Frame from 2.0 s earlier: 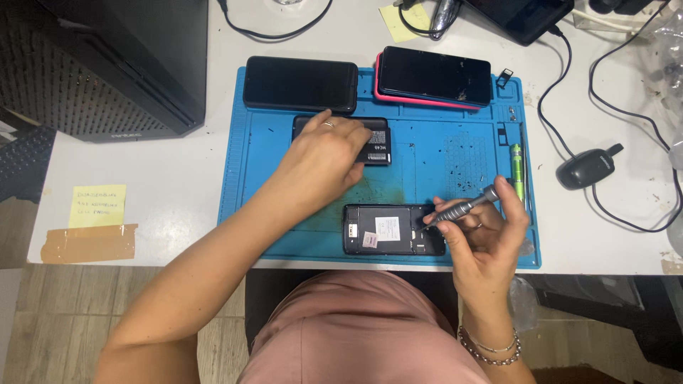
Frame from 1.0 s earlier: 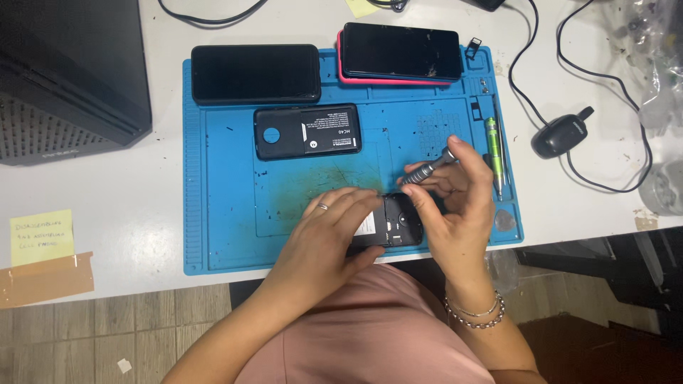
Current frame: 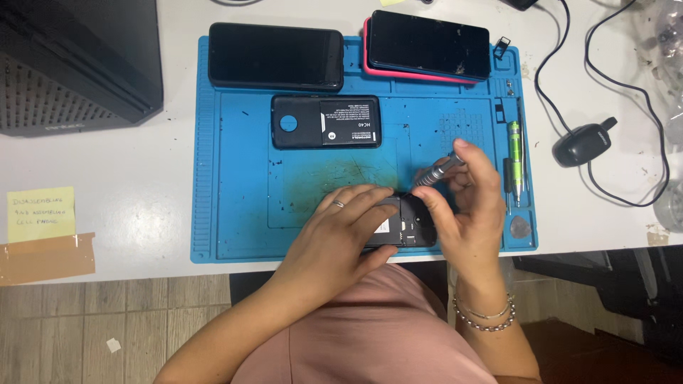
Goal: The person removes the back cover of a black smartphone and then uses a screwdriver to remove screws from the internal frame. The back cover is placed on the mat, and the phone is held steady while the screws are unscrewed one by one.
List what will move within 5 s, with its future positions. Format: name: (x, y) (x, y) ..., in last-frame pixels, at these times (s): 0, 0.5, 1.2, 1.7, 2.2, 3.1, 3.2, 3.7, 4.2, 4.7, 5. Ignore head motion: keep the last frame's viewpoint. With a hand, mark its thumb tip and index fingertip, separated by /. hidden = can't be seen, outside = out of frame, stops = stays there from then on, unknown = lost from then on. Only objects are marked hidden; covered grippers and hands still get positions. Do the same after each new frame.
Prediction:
right hand: (417, 192)/(459, 146) (421, 192)/(449, 147) (425, 192)/(463, 142) (423, 190)/(456, 147) (448, 183)/(455, 151) (434, 188)/(475, 148) (433, 186)/(471, 149) (431, 187)/(468, 149) (424, 190)/(466, 151) (433, 189)/(461, 151) (431, 190)/(460, 152)

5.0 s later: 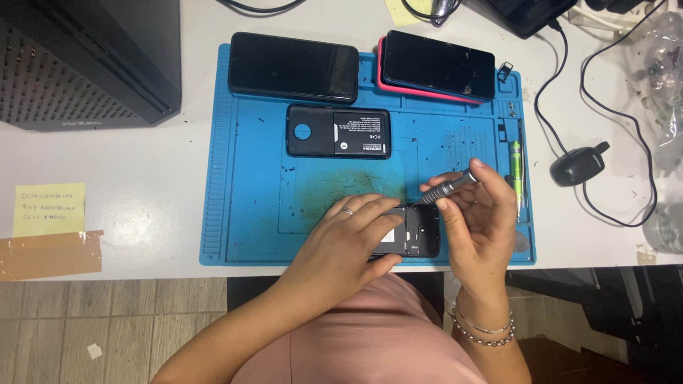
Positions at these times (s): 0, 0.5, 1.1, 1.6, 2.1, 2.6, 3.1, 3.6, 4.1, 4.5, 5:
gray precision screwdriver: (444, 189) (450, 189) (447, 190) (446, 190) (449, 176) (468, 177) (481, 185) (482, 191) (482, 191) (476, 192) (474, 194)
right hand: (442, 201)/(472, 166) (446, 202)/(479, 167) (442, 204)/(475, 169) (442, 204)/(473, 169) (439, 186)/(482, 155) (453, 184)/(510, 159) (472, 193)/(519, 164) (476, 196)/(518, 170) (476, 197)/(517, 171) (477, 201)/(506, 171) (478, 205)/(501, 176)

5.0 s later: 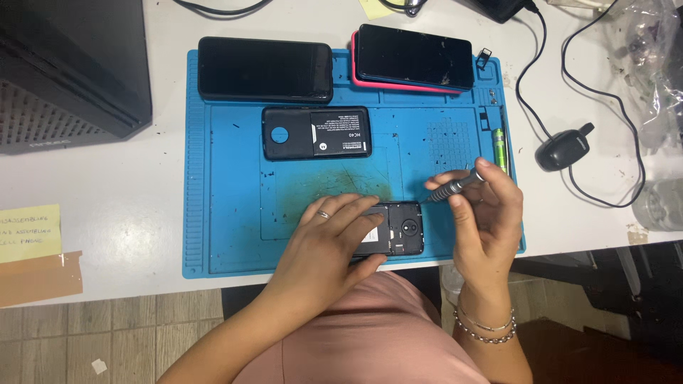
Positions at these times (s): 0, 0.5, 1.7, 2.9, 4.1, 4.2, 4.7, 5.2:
gray precision screwdriver: (452, 188) (452, 192) (453, 187) (424, 171) (473, 197) (472, 200) (469, 217) (464, 218)
right hand: (457, 198)/(477, 168) (454, 203)/(477, 174) (442, 204)/(484, 164) (412, 181)/(459, 146) (466, 203)/(513, 178) (465, 206)/(509, 180) (461, 222)/(503, 199) (459, 226)/(498, 203)

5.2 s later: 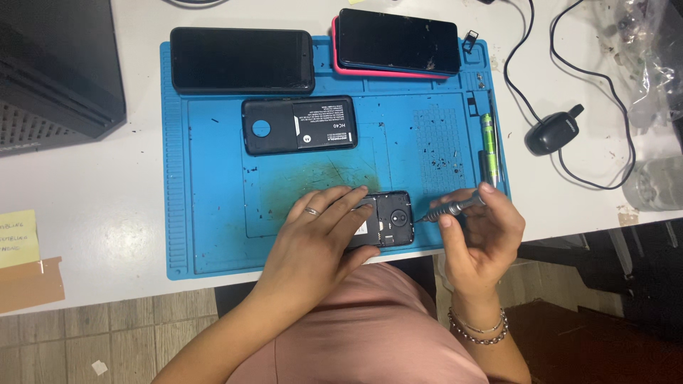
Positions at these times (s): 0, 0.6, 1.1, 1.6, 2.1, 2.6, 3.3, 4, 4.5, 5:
right hand: (447, 216)/(484, 191) (443, 224)/(459, 199) (435, 229)/(465, 195) (430, 225)/(462, 194) (427, 236)/(472, 194) (430, 225)/(474, 193) (440, 221)/(470, 191) (431, 222)/(473, 189) (445, 217)/(474, 184) (454, 216)/(475, 198)

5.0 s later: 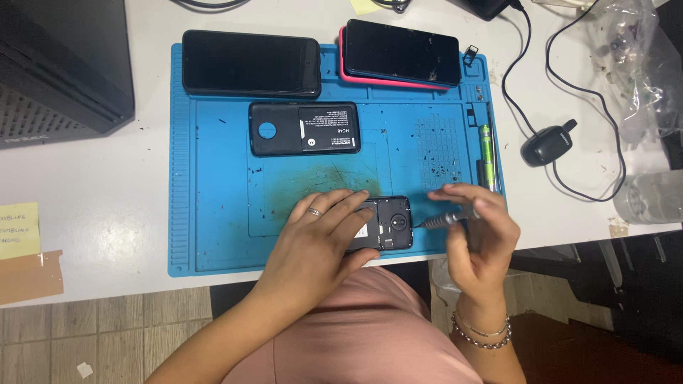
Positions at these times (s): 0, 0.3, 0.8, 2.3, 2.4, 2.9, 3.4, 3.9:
right hand: (456, 221)/(477, 203) (443, 229)/(482, 199) (442, 225)/(485, 198) (442, 237)/(470, 215) (420, 246)/(470, 209) (457, 226)/(465, 207) (444, 227)/(476, 202) (459, 222)/(477, 204)

